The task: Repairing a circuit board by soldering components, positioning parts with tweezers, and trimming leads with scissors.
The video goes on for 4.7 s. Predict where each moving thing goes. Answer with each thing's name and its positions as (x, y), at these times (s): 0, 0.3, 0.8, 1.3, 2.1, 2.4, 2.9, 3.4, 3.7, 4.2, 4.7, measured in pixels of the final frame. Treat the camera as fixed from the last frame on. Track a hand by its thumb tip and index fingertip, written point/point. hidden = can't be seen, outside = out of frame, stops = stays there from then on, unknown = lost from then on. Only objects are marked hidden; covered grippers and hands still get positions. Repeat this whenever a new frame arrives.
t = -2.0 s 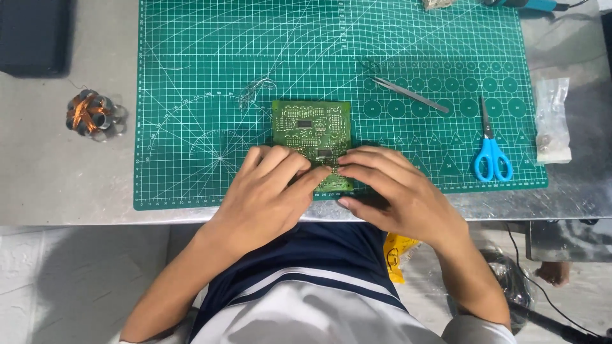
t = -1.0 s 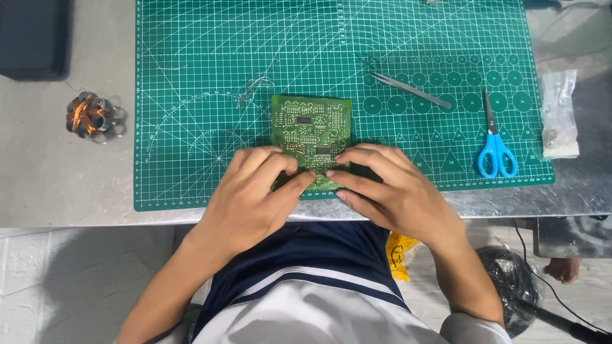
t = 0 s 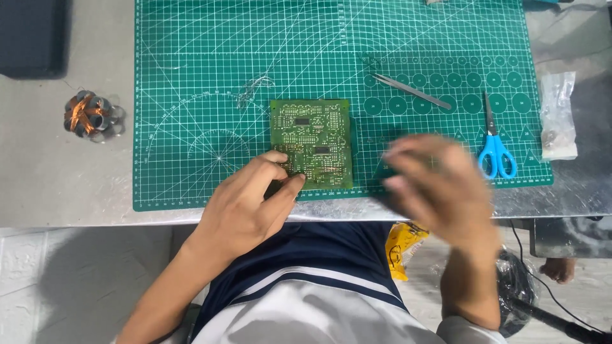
small green circuit board: (310, 143) (308, 146) (300, 148) (302, 148) (309, 143) (309, 143) (310, 144) (309, 143) (309, 143) (308, 144) (295, 137)
blue-handled scissors: (493, 141) (491, 140) (494, 154) (498, 175) (339, 231) (336, 229) (335, 229) (333, 226) (333, 226) (352, 235) (462, 157)
left hand: (293, 185)/(297, 180) (292, 185)/(294, 182) (290, 182)/(288, 186) (287, 183)/(292, 181) (290, 183)/(297, 178) (289, 183)/(298, 178) (289, 182)/(298, 177) (290, 183)/(299, 178) (288, 184)/(299, 178) (277, 180)/(290, 172) (303, 200)/(295, 172)
right hand: (390, 177)/(388, 157) (492, 147)/(496, 133) (498, 174)/(511, 152) (511, 193)/(518, 173) (340, 256)/(339, 240) (337, 252)/(339, 239) (337, 252)/(336, 240) (335, 251)/(335, 235) (333, 248)/(335, 242) (351, 264)/(359, 242) (471, 179)/(473, 172)

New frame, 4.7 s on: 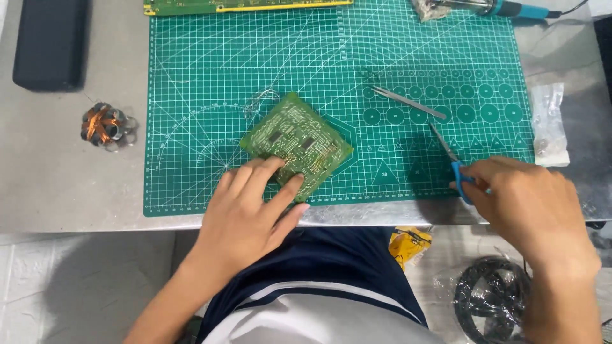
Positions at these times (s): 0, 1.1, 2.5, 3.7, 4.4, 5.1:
small green circuit board: (297, 147) (292, 142) (291, 162) stops
blue-handled scissors: (456, 165) (437, 159) stops
metal tweezers: (409, 102) (398, 137) (362, 156) stops
left hand: (305, 206)/(297, 180) (230, 130)/(229, 91) (312, 205)/(317, 155) (312, 204)/(318, 153) stops
right hand: (465, 186)/(468, 180) (410, 160)/(409, 142) (360, 164)/(353, 155) (358, 161)/(351, 153) (356, 159)/(350, 157) (357, 159)/(352, 158)

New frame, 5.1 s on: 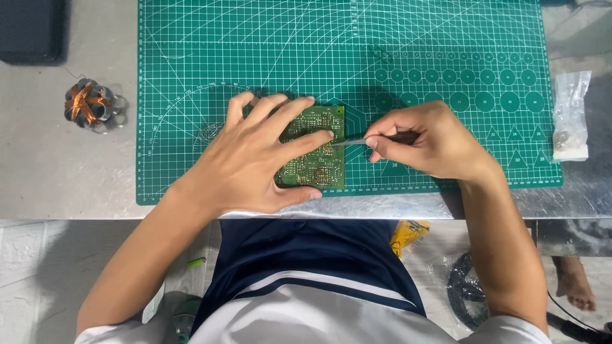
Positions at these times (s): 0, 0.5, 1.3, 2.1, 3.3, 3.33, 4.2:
small green circuit board: (299, 146) (299, 146) (298, 144) (295, 144) (297, 143) (297, 143) (314, 131)
metal tweezers: (373, 140) (373, 141) (380, 181) (374, 134) (375, 131) (375, 131) (469, 91)
left hand: (321, 197)/(328, 135) (320, 195)/(325, 135) (333, 178)/(333, 170) (304, 148)/(309, 133) (309, 148)/(315, 134) (309, 148)/(314, 134) (295, 134)/(332, 128)
right hand: (369, 146)/(364, 145) (369, 146)/(364, 146) (366, 188)/(362, 178) (367, 135)/(366, 133) (367, 131)/(366, 128) (368, 131)/(366, 127) (574, 9)/(552, 41)

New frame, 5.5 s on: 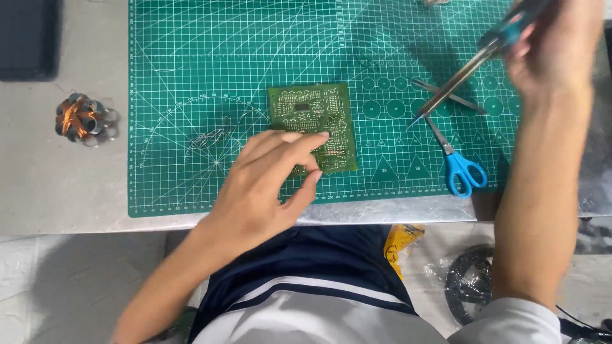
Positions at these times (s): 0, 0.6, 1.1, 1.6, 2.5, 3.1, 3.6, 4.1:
teal and black soldering iron: (501, 36) (433, 85) (425, 89) (425, 91) (427, 91) (428, 90) (429, 90) (437, 85)
left hand: (319, 174)/(325, 141) (322, 157)/(332, 137) (324, 153)/(340, 130) (322, 153)/(339, 131) (321, 151)/(339, 129) (321, 151)/(339, 129) (322, 151)/(340, 130) (326, 154)/(339, 130)
right hand: outside (473, 24)/(455, 51) (471, 24)/(450, 58) (471, 25)/(451, 57) (472, 23)/(455, 54) (477, 23)/(457, 56) (475, 23)/(455, 55) (484, 29)/(473, 54)

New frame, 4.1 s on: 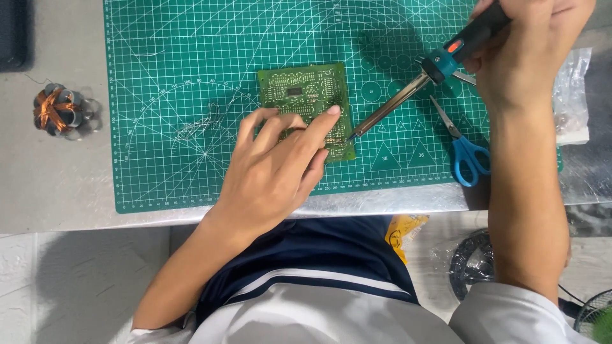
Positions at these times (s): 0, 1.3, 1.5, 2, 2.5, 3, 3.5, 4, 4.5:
small green circuit board: (305, 114) (288, 139) (292, 142) (295, 145) (301, 141) (303, 142) (306, 141) (304, 143) (288, 146)
teal and black soldering iron: (445, 60) outside outside outside outside stops
left hand: (321, 141)/(332, 114) (288, 207)/(292, 150) (295, 218)/(288, 153) (294, 205)/(287, 136) (319, 192)/(326, 117) (312, 190)/(336, 127) (313, 188)/(335, 121) (318, 190)/(331, 122) (312, 192)/(316, 124)
right hand: outside/(487, 22) outside outside outside (393, 92)/(385, 95) (351, 135)/(341, 124) (346, 136)/(339, 131) (385, 94)/(373, 91) (444, 82)/(441, 65)

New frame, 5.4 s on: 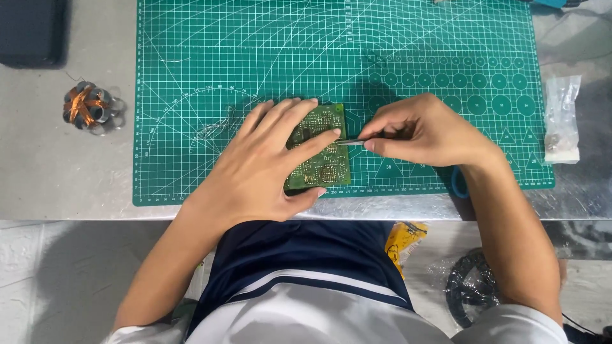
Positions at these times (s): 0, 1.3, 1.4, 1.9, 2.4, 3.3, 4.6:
metal tweezers: (377, 140) (375, 138) (375, 138) (375, 139) (374, 139) (402, 111) (363, 127)
left hand: (321, 190)/(335, 133) (320, 189)/(335, 134) (320, 189)/(335, 134) (320, 189)/(336, 135) (320, 187)/(330, 139) (325, 190)/(322, 114) (334, 193)/(320, 126)
right hand: (367, 148)/(358, 142) (365, 146)/(356, 139) (364, 145)/(355, 140) (364, 145)/(355, 142) (365, 146)/(355, 140) (399, 115)/(394, 110) (362, 127)/(368, 129)

